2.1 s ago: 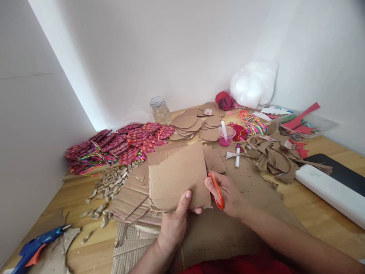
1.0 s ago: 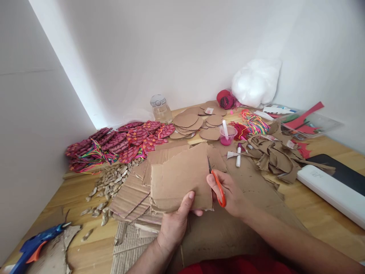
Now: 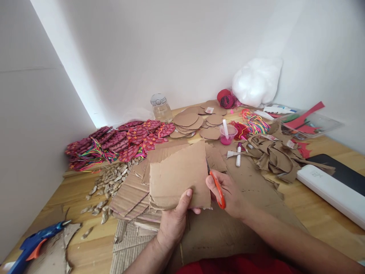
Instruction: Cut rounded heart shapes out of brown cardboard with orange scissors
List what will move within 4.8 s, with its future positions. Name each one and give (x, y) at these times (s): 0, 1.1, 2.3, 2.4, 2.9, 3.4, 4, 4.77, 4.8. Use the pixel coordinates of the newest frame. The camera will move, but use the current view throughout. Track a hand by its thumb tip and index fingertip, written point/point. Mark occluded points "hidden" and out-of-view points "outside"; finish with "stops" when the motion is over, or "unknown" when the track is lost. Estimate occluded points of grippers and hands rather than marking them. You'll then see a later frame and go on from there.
left hand: (190, 188)/(186, 183) (190, 189)/(184, 181) (191, 189)/(192, 193) (191, 190)/(191, 192) (181, 186)/(178, 179) (182, 188)/(171, 176) (181, 184)/(171, 175) (180, 186)/(171, 179) (180, 186)/(172, 179)
right hand: (205, 178)/(212, 190) (202, 180)/(211, 192) (205, 178)/(213, 192) (205, 179)/(213, 192) (202, 179)/(214, 190) (206, 177)/(217, 189) stops

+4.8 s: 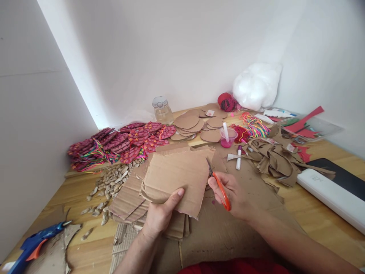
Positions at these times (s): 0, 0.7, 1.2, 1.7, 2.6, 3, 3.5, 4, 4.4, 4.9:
brown cardboard piece: (175, 181) (175, 181) (175, 180) (174, 180) (173, 178) (173, 178) (171, 177) (172, 176) (171, 176) (167, 172)
orange-handled scissors: (218, 185) (218, 186) (218, 186) (217, 187) (214, 190) (215, 190) (213, 191) (215, 191) (213, 191) (212, 193)
left hand: (180, 188)/(172, 181) (177, 188)/(171, 178) (177, 187)/(170, 176) (176, 188)/(170, 178) (171, 179)/(164, 171) (171, 178)/(162, 168) (168, 178)/(160, 168) (169, 179)/(161, 168) (168, 179)/(160, 168) (162, 176)/(156, 167)
right hand: (208, 178)/(220, 192) (206, 180)/(219, 194) (207, 179)/(221, 192) (207, 180)/(220, 193) (202, 185)/(216, 198) (204, 185)/(219, 197) (201, 188)/(217, 198) (203, 188)/(217, 198) (201, 189)/(216, 198) (201, 187)/(213, 203)

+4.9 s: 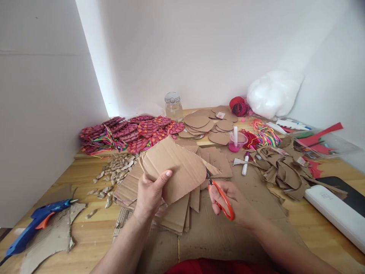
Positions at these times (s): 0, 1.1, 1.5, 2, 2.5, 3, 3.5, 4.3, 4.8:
brown cardboard piece: (175, 167) (167, 168) (177, 173) stops
left hand: (170, 170)/(164, 161) (167, 164)/(162, 160) (176, 171)/(172, 167) (177, 172)/(174, 169) (178, 172)/(174, 171) (178, 172)/(174, 172) (178, 173)/(174, 172) (177, 172)/(173, 167) (178, 172)/(174, 167)

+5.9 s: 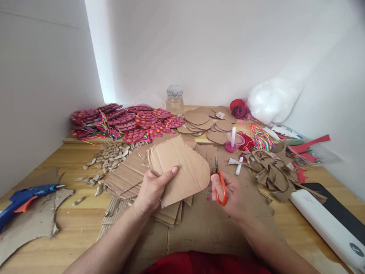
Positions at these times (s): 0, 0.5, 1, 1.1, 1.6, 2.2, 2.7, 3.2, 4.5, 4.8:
brown cardboard piece: (179, 170) (183, 174) (187, 169) (186, 168) (185, 166) (183, 167) (178, 161) stops
orange-handled scissors: (220, 183) (227, 176) (229, 176) (229, 176) (229, 175) (228, 176) (216, 189) stops
left hand: (177, 169)/(174, 163) (182, 172)/(179, 169) (183, 174)/(178, 161) (182, 173)/(176, 158) (181, 172)/(173, 157) (181, 173)/(172, 157) (175, 168)/(166, 154) (176, 168)/(164, 154) (175, 170)/(163, 155) (177, 171)/(166, 156)
right hand: (213, 173)/(215, 190) (212, 171)/(214, 181) (215, 170)/(215, 178) (215, 170)/(215, 179) (215, 170)/(216, 181) (215, 170)/(216, 179) (206, 179)/(207, 195) (205, 179)/(213, 196) stops

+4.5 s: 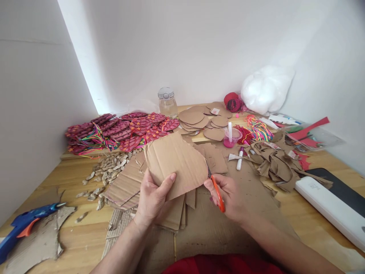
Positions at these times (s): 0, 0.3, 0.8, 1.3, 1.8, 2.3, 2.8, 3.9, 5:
left hand: (173, 174)/(160, 160) (175, 176)/(164, 160) (173, 174)/(163, 161) (174, 175)/(165, 162) (171, 174)/(163, 160) (174, 175)/(167, 162) stops

